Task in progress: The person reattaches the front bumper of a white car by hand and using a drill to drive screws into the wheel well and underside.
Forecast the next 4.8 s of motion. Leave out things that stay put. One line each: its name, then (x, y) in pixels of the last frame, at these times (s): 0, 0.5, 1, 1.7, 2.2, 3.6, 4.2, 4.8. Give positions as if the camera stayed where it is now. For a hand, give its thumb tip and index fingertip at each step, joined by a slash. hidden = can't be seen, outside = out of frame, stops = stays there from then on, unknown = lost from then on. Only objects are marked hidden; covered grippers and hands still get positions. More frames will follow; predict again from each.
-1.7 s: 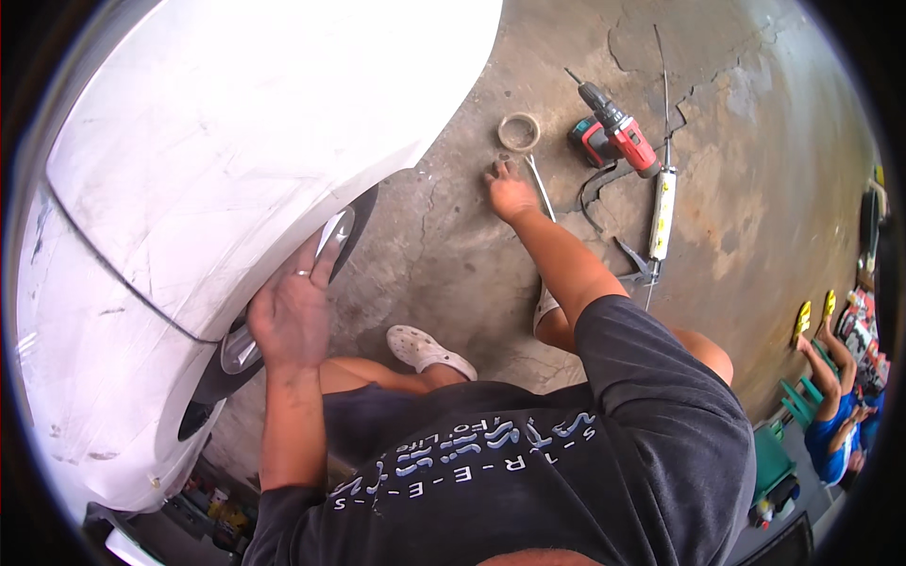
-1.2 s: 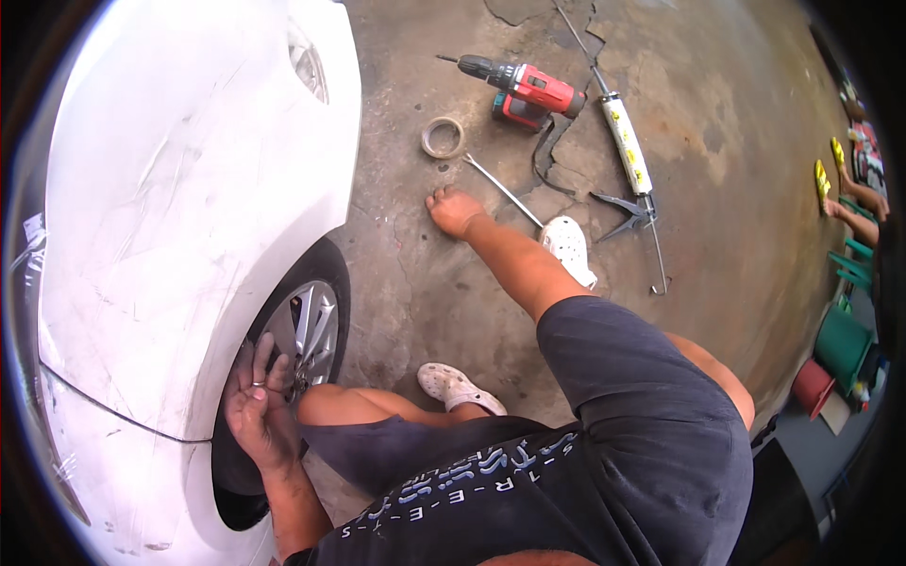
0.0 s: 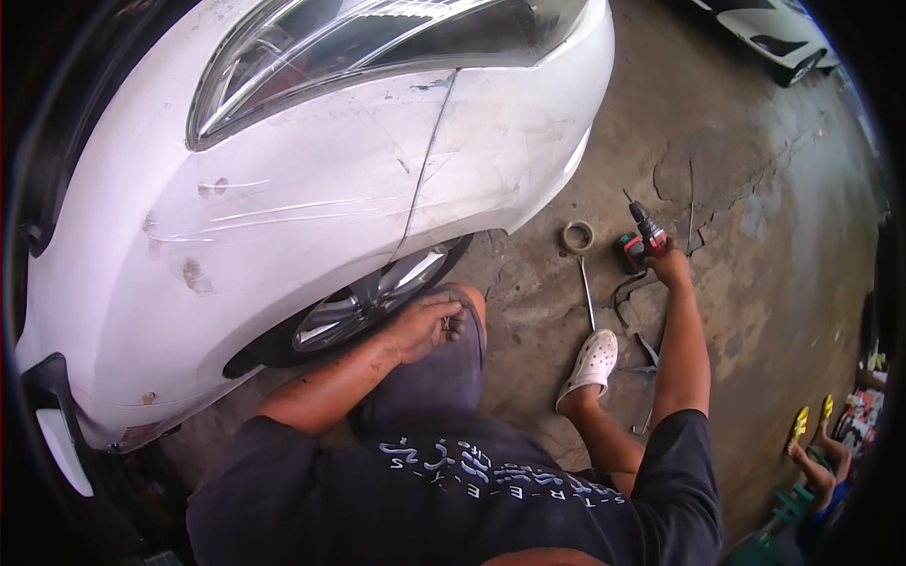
red and black cordless drill: (648, 238) (608, 303) (475, 346) (503, 337) (513, 320) (498, 312) (487, 348) (487, 346)
left hand: (456, 301)/(467, 302) (473, 286)/(484, 291) (470, 286)/(494, 315) (452, 214)/(464, 212) (486, 221)/(485, 228) (497, 237)/(505, 219) (476, 242)/(489, 245) (477, 243)/(491, 252)
right hand: (653, 256)/(672, 237) (606, 303)/(614, 313) (477, 393)/(495, 341) (485, 359)/(503, 342) (498, 348)/(524, 326) (498, 342)/(518, 318) (494, 366)/(504, 346) (501, 354)/(509, 335)

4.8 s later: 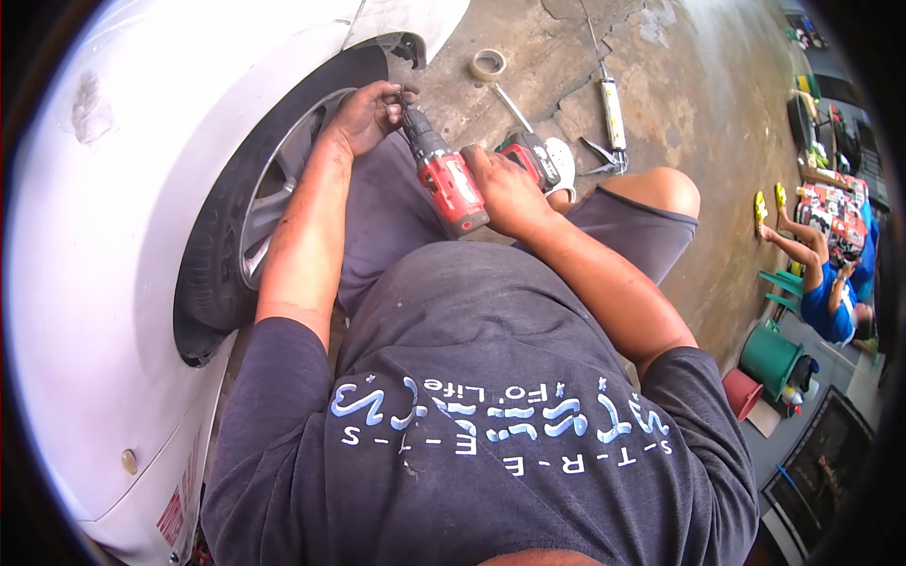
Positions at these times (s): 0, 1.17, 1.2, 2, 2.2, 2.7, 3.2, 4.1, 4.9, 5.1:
red and black cordless drill: (453, 184) (444, 176) (444, 176) (440, 179) (427, 171) (428, 160) (421, 157) (457, 177) (567, 167) (567, 167)
left hand: (394, 81)/(413, 86) (405, 79)/(416, 89) (405, 79)/(416, 89) (403, 79)/(417, 91) (413, 70)/(422, 84) (431, 66)/(434, 72) (416, 86)/(400, 85) (408, 58)/(399, 68) (418, 72)/(414, 86) (418, 58)/(411, 75)
right hand: (475, 183)/(474, 158) (474, 173)/(470, 152) (474, 174)/(470, 153) (470, 175)/(466, 156) (458, 175)/(460, 148) (453, 164)/(458, 141) (449, 155)/(452, 135) (474, 178)/(475, 163) (407, 79)/(403, 74) (415, 81)/(413, 74)

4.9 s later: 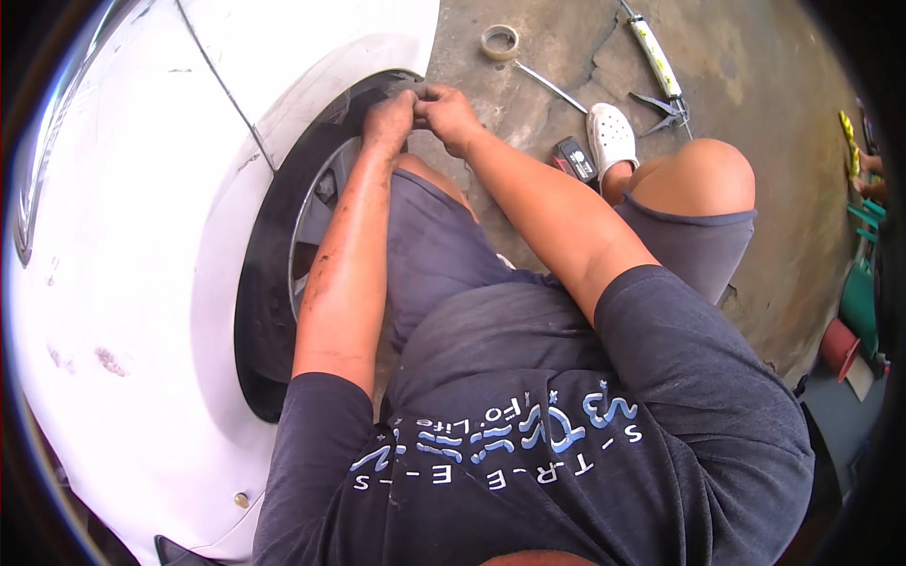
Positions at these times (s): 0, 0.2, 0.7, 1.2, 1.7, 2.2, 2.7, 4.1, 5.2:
left hand: (415, 89)/(421, 102) (410, 75)/(414, 91) (390, 76)/(392, 94) (387, 77)/(389, 95) (401, 72)/(408, 86) (401, 75)/(401, 88) (397, 71)/(399, 87) (396, 76)/(397, 95) (388, 82)/(383, 100)
right hand: (409, 99)/(404, 95) (420, 95)/(416, 89) (398, 88)/(409, 78) (399, 82)/(409, 75) (404, 79)/(414, 71) (401, 80)/(411, 73) (401, 79)/(413, 73) (409, 75)/(408, 71) (399, 76)/(393, 72)

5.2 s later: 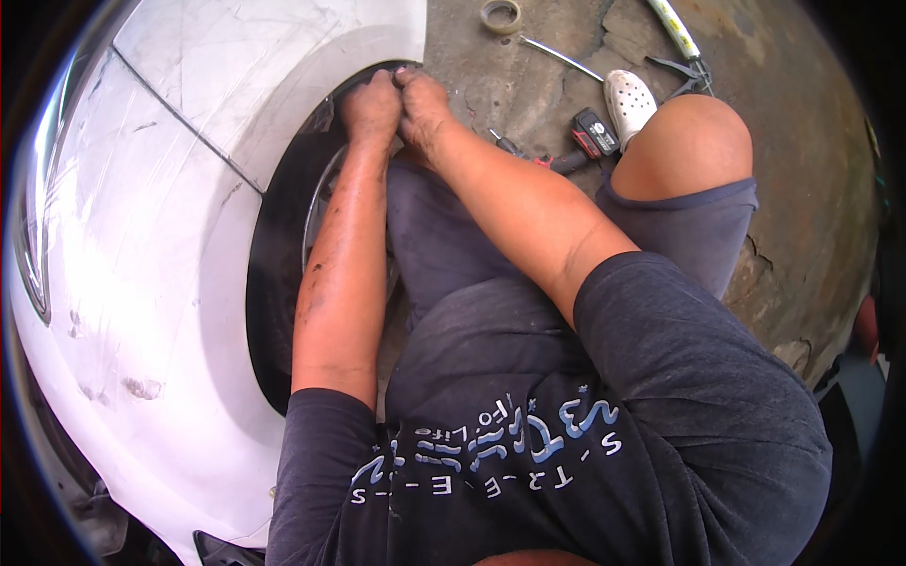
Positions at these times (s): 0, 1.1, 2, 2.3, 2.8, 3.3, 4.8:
red and black cordless drill: (571, 158) (571, 158) (571, 158) (532, 173) (485, 146) (445, 169) (454, 171)
left hand: (385, 72)/(386, 89) (388, 67)/(390, 86) (398, 67)/(390, 85) (400, 68)/(391, 83) (393, 69)/(396, 73) (396, 60)/(403, 60) (394, 58)/(403, 57)
right hand: (396, 64)/(391, 61) (402, 60)/(389, 61) (413, 77)/(398, 77) (536, 156)/(538, 152) (514, 156)/(508, 140) (474, 167)/(463, 142) (474, 162)/(464, 138)

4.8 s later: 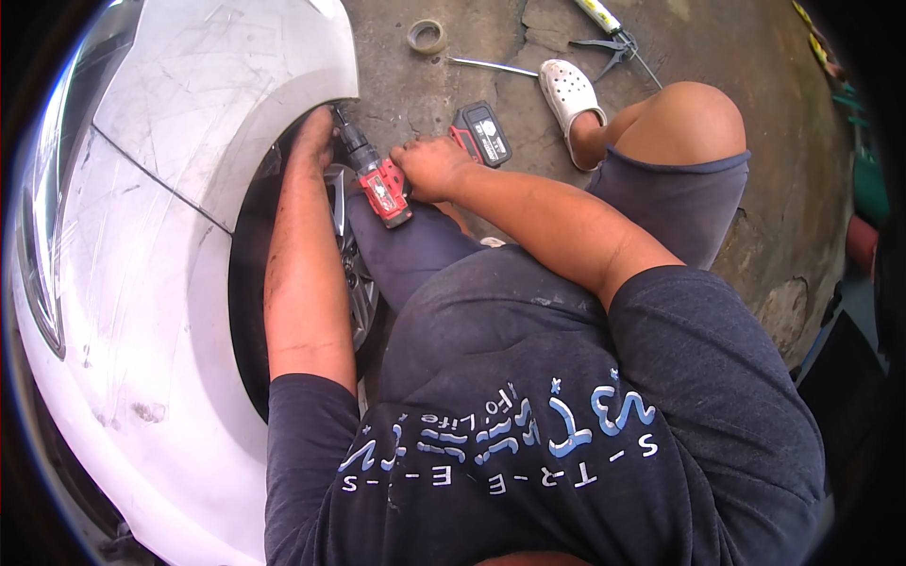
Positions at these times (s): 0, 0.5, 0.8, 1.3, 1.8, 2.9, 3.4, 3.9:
red and black cordless drill: (382, 184) (373, 191) (360, 194) (373, 182) (436, 162) (458, 163) (498, 152) (495, 168)
left hand: (331, 98)/(339, 95) (326, 102)/(332, 100) (310, 108)/(316, 107) (330, 100)/(331, 99) (333, 98)/(326, 97) (382, 182)/(384, 171) (420, 146)/(422, 135) (437, 145)/(434, 138)
right hand: (420, 178)/(406, 158) (412, 183)/(398, 162) (403, 185)/(389, 165) (406, 179)/(393, 160) (477, 164)/(470, 142) (485, 178)/(479, 164) (512, 165)/(507, 145) (512, 176)/(508, 156)

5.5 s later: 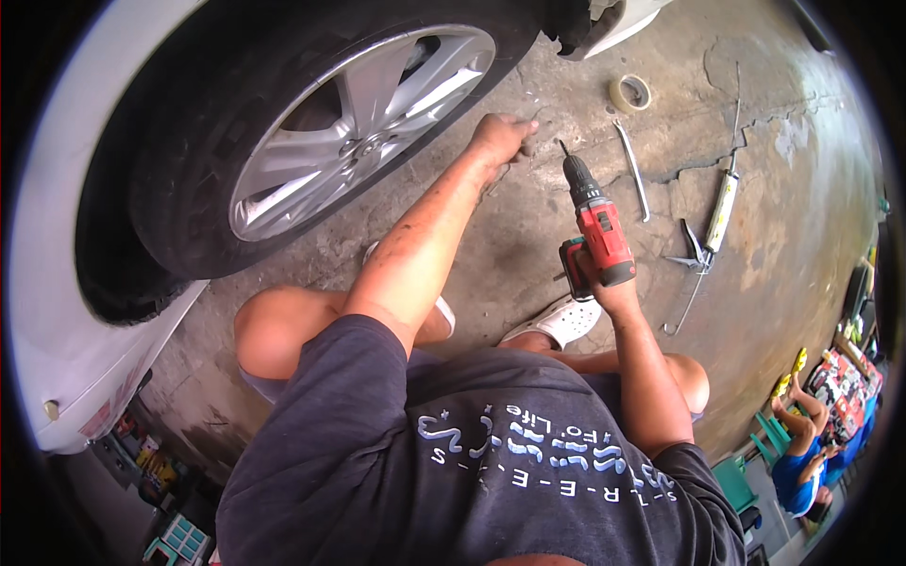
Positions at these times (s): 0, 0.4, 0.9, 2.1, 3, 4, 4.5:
red and black cordless drill: (599, 233) (590, 235) (558, 209) (510, 150) (497, 143) (474, 126) (476, 124)
left hand: (532, 127)/(533, 130) (549, 91)/(558, 104) (541, 72)/(547, 84) (574, 43)/(559, 49) (572, 40)/(564, 44) (577, 42)/(569, 52) (571, 38)/(563, 47)
right hand: (580, 251)/(586, 235) (577, 245)/(586, 218) (560, 218)/(574, 187) (526, 154)/(542, 142) (522, 150)/(534, 135) (495, 141)/(513, 128) (496, 141)/(512, 129)

